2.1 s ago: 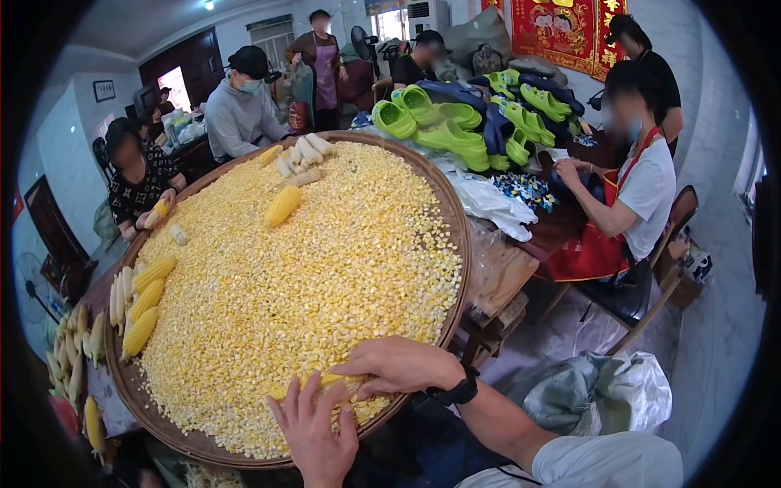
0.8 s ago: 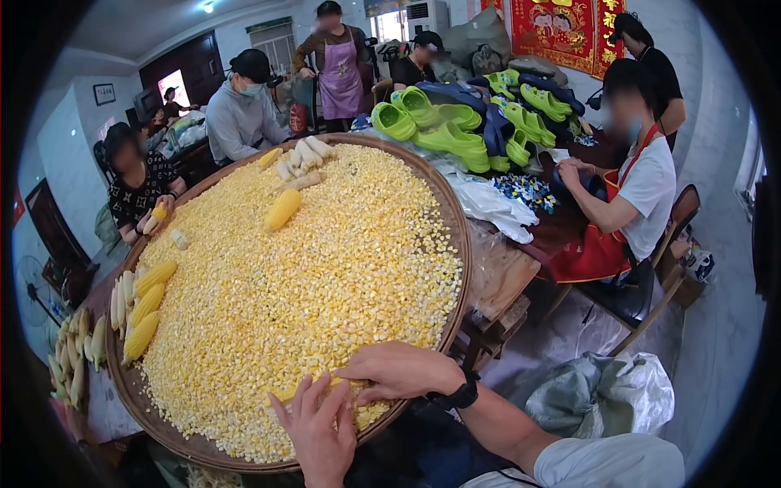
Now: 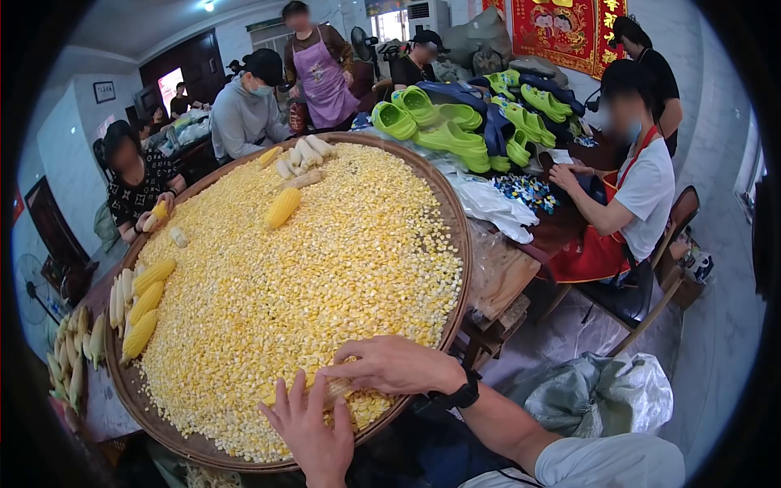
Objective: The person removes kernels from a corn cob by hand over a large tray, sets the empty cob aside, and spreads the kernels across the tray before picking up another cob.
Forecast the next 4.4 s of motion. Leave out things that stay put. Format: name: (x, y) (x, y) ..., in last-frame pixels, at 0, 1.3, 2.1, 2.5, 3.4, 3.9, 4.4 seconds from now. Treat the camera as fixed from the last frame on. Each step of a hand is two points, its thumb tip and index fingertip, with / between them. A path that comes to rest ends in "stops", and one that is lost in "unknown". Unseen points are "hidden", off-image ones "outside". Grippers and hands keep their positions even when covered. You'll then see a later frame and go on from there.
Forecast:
right hand: (353, 390)/(325, 372) (357, 400)/(347, 394) (352, 394)/(342, 387) (354, 403)/(345, 394) (361, 390)/(350, 385) (359, 386)/(353, 380) (360, 384)/(357, 378)

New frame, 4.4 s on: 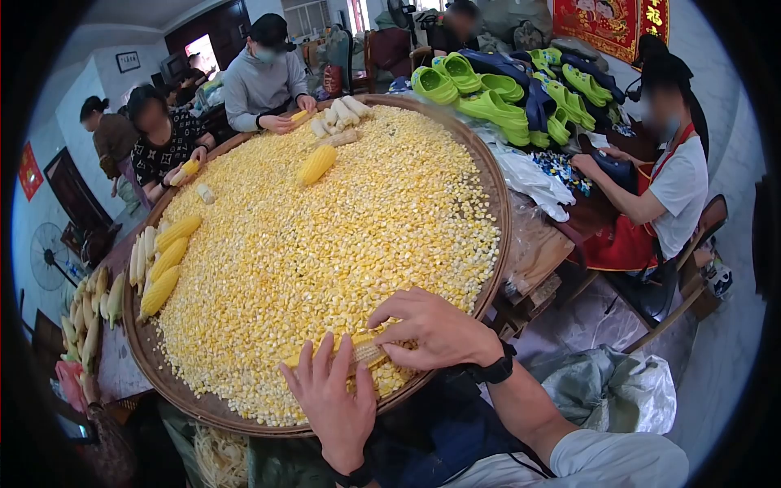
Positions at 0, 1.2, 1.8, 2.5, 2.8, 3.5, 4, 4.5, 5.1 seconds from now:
right hand: (389, 349)/(386, 343) (391, 342)/(388, 335) (388, 354)/(389, 346) (398, 357)/(390, 346) (396, 356)/(388, 345) (397, 364)/(391, 356) stops

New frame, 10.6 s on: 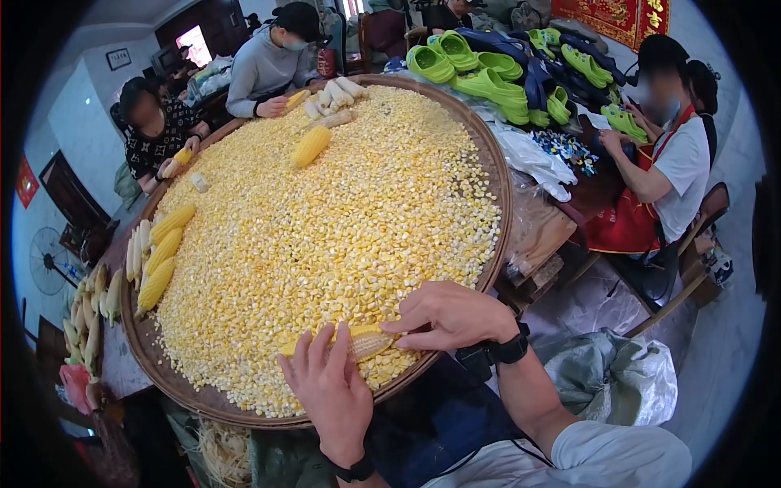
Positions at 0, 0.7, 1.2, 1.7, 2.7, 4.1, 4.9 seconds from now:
left hand: (348, 363)/(343, 330) (313, 369)/(283, 341) (317, 363)/(294, 346) (323, 367)/(299, 358) (322, 367)/(303, 371) (317, 368)/(306, 362) (324, 369)/(300, 352)
right hand: (404, 349)/(387, 332) (401, 349)/(378, 327) (394, 347)/(366, 307) (396, 345)/(374, 310) stops

